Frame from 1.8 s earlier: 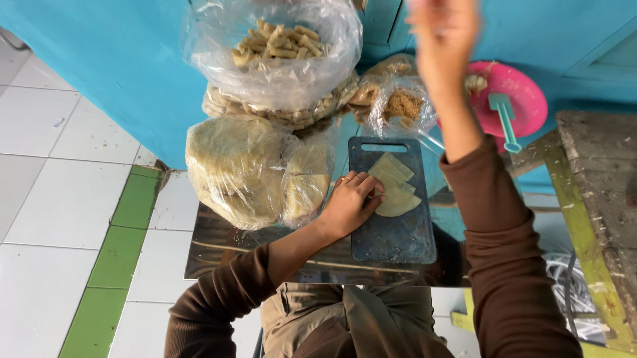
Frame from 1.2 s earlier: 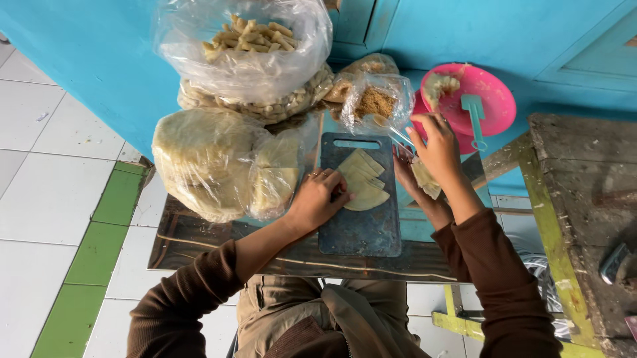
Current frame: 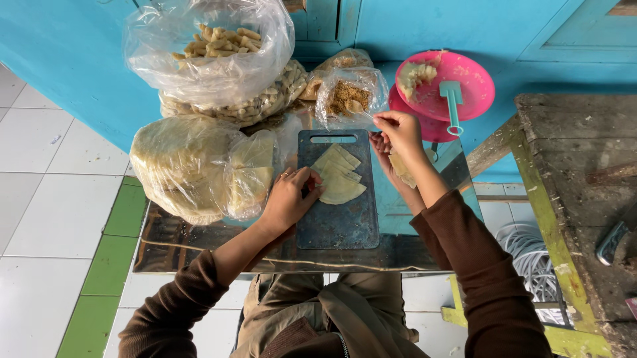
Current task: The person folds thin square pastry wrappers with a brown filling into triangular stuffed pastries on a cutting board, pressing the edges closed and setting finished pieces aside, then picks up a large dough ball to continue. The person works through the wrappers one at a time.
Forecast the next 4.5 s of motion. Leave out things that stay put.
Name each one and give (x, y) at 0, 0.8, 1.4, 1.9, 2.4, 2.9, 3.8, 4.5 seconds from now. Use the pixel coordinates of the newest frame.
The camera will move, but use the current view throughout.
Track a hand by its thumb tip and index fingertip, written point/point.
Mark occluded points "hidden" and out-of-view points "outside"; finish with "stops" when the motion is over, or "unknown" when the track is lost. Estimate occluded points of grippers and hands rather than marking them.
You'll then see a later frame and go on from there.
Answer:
clear plastic spoon: (366, 113) (362, 183) (355, 193) (378, 122) (361, 119) stops
thin pale pastry wrapper: (341, 190) (341, 190) (341, 190) (341, 190) (341, 190) (336, 195) (334, 195) (330, 196)
left hand: (321, 189)/(316, 183) (330, 208)/(315, 196) (321, 201)/(315, 196) (326, 211)/(315, 198) (329, 208)/(323, 200) (326, 210)/(316, 201) (304, 200)/(313, 194) (302, 200)/(310, 195)
right hand: (373, 119)/(371, 115) (382, 182)/(377, 177) (380, 196)/(376, 192) (389, 137)/(388, 132) (358, 184)/(359, 180) (360, 201)/(366, 194) (359, 203)/(359, 193) (348, 205)/(352, 195)

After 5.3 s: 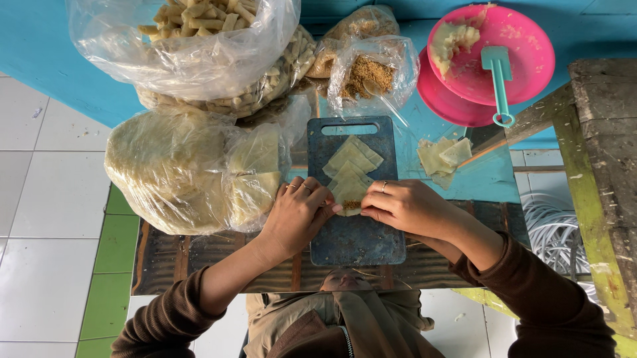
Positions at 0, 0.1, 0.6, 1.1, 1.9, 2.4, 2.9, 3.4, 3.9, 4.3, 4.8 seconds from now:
left hand: (337, 209)/(327, 202) (339, 213)/(328, 205) (343, 220)/(335, 207) (344, 220)/(336, 207) (345, 216)/(340, 208) (345, 217)/(344, 206) (348, 219)/(347, 202) (345, 214)/(346, 207) (344, 208)/(340, 204) (344, 215)/(342, 210) (347, 234)/(346, 222)
right hand: (364, 215)/(368, 207) (365, 216)/(367, 208) (370, 209)/(373, 203) (377, 203)/(386, 195) (379, 205)/(386, 197) (380, 203)/(385, 193) (377, 202)/(382, 191) (377, 205)/(375, 192) (371, 215)/(373, 204) (374, 215)/(373, 204) (378, 220)/(375, 209)

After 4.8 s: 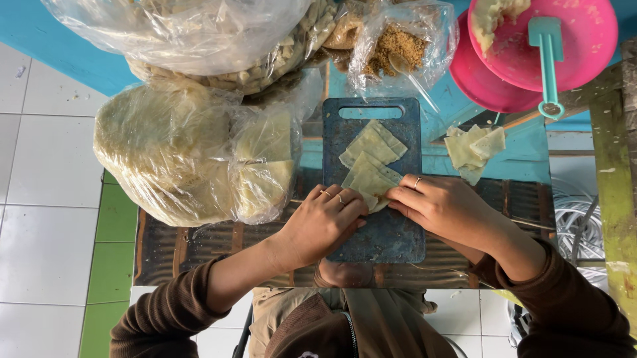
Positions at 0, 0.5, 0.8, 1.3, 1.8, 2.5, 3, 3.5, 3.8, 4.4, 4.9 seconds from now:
left hand: (361, 224)/(360, 211) (365, 220)/(361, 199) (365, 216)/(368, 205) (367, 211)/(367, 203) (365, 202)/(364, 190) (364, 195)/(364, 188) (360, 202)/(363, 190) (363, 198)/(366, 191) (368, 201)/(365, 191) stops
right hand: (395, 210)/(393, 199) (396, 205)/(394, 196) (396, 204)/(392, 196) (398, 206)/(387, 194) (385, 196)/(383, 184) (395, 186)/(390, 179) (387, 198)/(381, 191) (381, 199)/(381, 191) (377, 201)/(381, 190) (378, 191)/(382, 181) (379, 194)/(380, 186)

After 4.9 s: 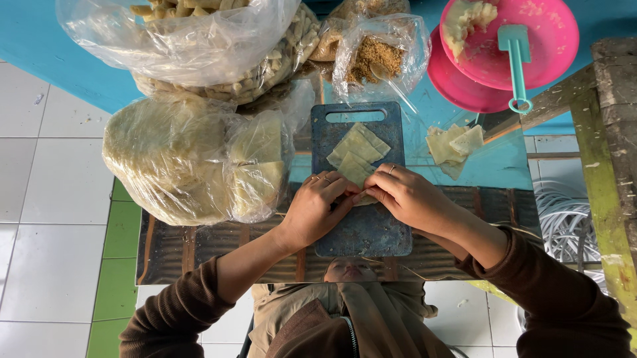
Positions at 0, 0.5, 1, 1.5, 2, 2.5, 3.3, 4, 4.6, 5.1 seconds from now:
left hand: (359, 199)/(355, 192) (355, 198)/(348, 191) (352, 200)/(348, 194) (350, 199)/(347, 192) (356, 207)/(347, 196) (351, 197)/(344, 194) (353, 200)/(343, 194) (354, 200)/(343, 195) (352, 214)/(349, 197) (352, 204)/(346, 198)
right hand: (369, 195)/(370, 187) (369, 196)/(368, 188) (370, 202)/(369, 194) (370, 198)/(370, 189) (370, 204)/(372, 191) (368, 203)/(371, 193) (368, 200)/(373, 192) (369, 201)/(373, 193) (374, 211)/(372, 198) (373, 204)/(376, 198)

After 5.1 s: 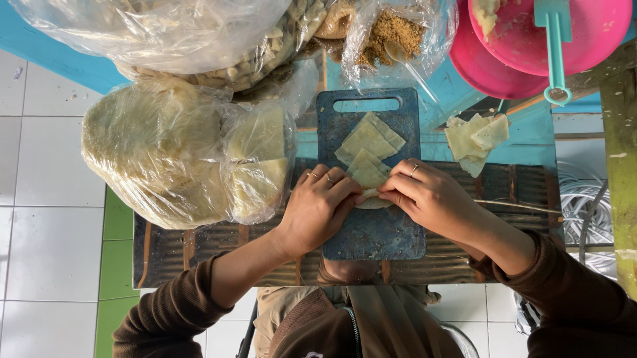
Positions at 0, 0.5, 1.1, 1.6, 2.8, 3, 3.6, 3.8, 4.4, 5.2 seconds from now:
thin pale pastry wrapper: (370, 192) (369, 188) (367, 173) (376, 159) (490, 52) outside hidden hidden hidden hidden
left hand: (360, 199)/(354, 192) (357, 189)/(355, 183) (368, 186)/(348, 162) (367, 189)/(348, 172) (366, 182)/(355, 174) (366, 179)/(355, 173) (360, 177)/(355, 168) (363, 182)/(354, 169) (362, 197)/(357, 181) (364, 200)/(359, 184)
right hand: (383, 197)/(386, 192) (382, 190)/(380, 184) (396, 181)/(378, 170) (398, 170)/(386, 156) (505, 69)/(512, 60) outside (464, 84)/(458, 74) (502, 78)/(497, 70) (462, 109)/(455, 95) (456, 111)/(449, 100)

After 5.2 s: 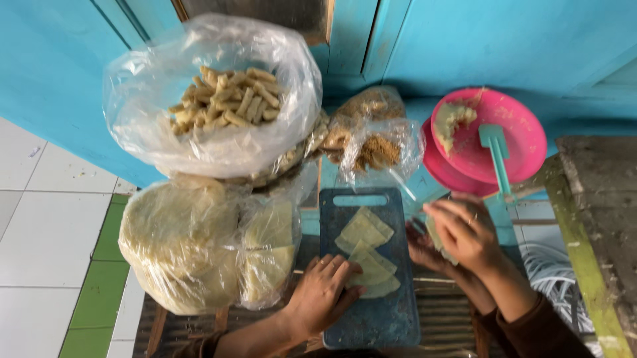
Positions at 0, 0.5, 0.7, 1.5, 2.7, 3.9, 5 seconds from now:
clear plastic spoon: (395, 178) (395, 178) (395, 178) (395, 178) (396, 177) (403, 175) (391, 282)
left hand: (362, 289)/(357, 273) (353, 287)/(346, 273) (352, 284)/(345, 270) (366, 285)/(353, 257) (365, 266)/(346, 241) (363, 267)/(347, 245) (375, 282)/(346, 249)
right hand: (436, 212)/(430, 204) (402, 253)/(407, 250) (414, 250)/(415, 259) (397, 241)/(405, 258) (393, 160)/(408, 163) (414, 169)/(415, 168) (420, 289)/(419, 283)

